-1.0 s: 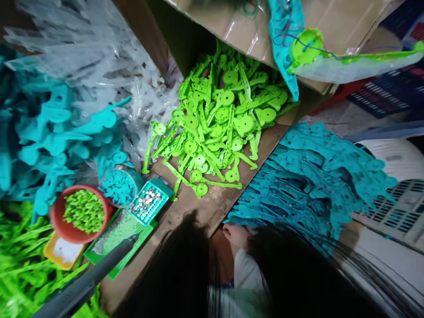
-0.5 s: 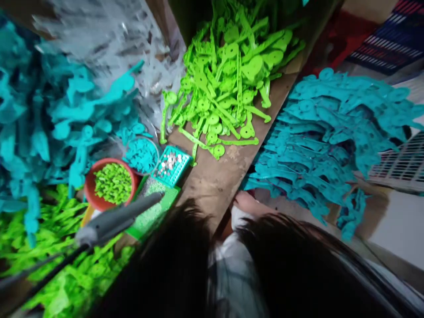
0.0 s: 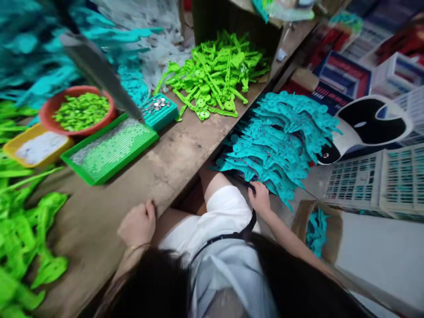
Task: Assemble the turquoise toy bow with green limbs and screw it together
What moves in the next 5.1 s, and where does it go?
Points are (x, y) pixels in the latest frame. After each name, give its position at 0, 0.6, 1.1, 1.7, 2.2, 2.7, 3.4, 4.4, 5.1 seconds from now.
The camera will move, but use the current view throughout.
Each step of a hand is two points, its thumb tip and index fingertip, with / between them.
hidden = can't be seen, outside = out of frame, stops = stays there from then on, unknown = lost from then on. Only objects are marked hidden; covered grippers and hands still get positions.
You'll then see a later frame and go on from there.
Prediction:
turquoise toy bow shell with wires: hidden hidden (262, 160) (266, 157) (231, 179) (227, 183) (207, 184) (202, 178) (163, 191)
left hand: (149, 205)/(148, 214) (151, 203)/(149, 209) (150, 207)/(146, 219) (190, 190)/(184, 205) (248, 181)/(247, 182) (244, 184)/(244, 186) (228, 187)/(227, 181) (231, 183)/(229, 172) (199, 186)/(194, 176)
right hand: (249, 189)/(248, 183) (246, 179)/(247, 173) (275, 164)/(276, 152) (287, 161)/(281, 153) (263, 186)/(259, 177) (267, 178)/(270, 162) (275, 155)/(284, 142) (283, 141)/(286, 128) (271, 146)/(274, 136)

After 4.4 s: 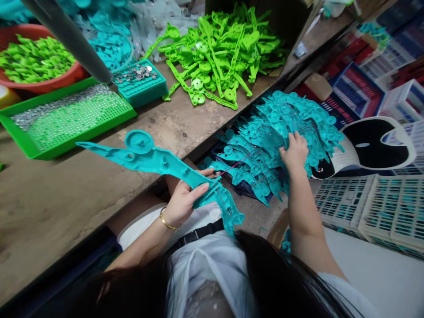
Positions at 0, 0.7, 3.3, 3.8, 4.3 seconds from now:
turquoise toy bow shell with wires: (180, 171) (121, 180) hidden (53, 193) (57, 192)
left hand: (210, 184)/(212, 171) (163, 184)/(163, 168) unknown
right hand: (282, 148)/(289, 133) (268, 151)/(274, 140) (244, 163)/(252, 154) (243, 171)/(245, 162) (241, 175)/(244, 166)

